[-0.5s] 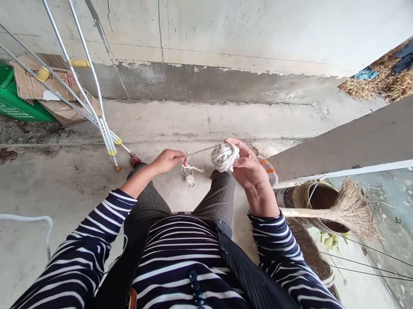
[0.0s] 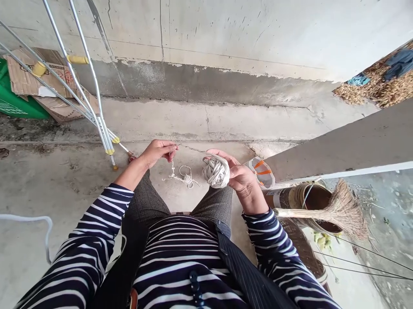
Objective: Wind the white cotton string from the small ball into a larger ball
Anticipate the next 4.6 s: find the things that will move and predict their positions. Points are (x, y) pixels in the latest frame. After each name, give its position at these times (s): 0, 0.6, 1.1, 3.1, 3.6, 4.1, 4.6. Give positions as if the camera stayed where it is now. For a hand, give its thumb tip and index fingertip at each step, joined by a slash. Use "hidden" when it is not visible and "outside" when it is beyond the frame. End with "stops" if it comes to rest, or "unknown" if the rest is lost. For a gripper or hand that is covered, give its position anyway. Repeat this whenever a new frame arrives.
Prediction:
large ball of white cotton string: (216, 171) (217, 175) (211, 155) (255, 137) (256, 134) (251, 130) (261, 126)
loose tangled length of white string: (174, 171) (176, 171) (190, 179) (189, 171) (212, 141) (175, 162) (194, 163)
left hand: (179, 148)/(178, 151) (177, 147)/(170, 154) (191, 175)/(182, 183) (177, 157)/(184, 160) (204, 132)/(213, 137) (164, 123)/(168, 124) (194, 160)/(196, 164)
right hand: (227, 177)/(210, 153) (226, 179)/(210, 153) (213, 164)/(214, 143) (240, 152)/(265, 127) (241, 147)/(268, 130) (239, 144)/(263, 125) (245, 141)/(275, 123)

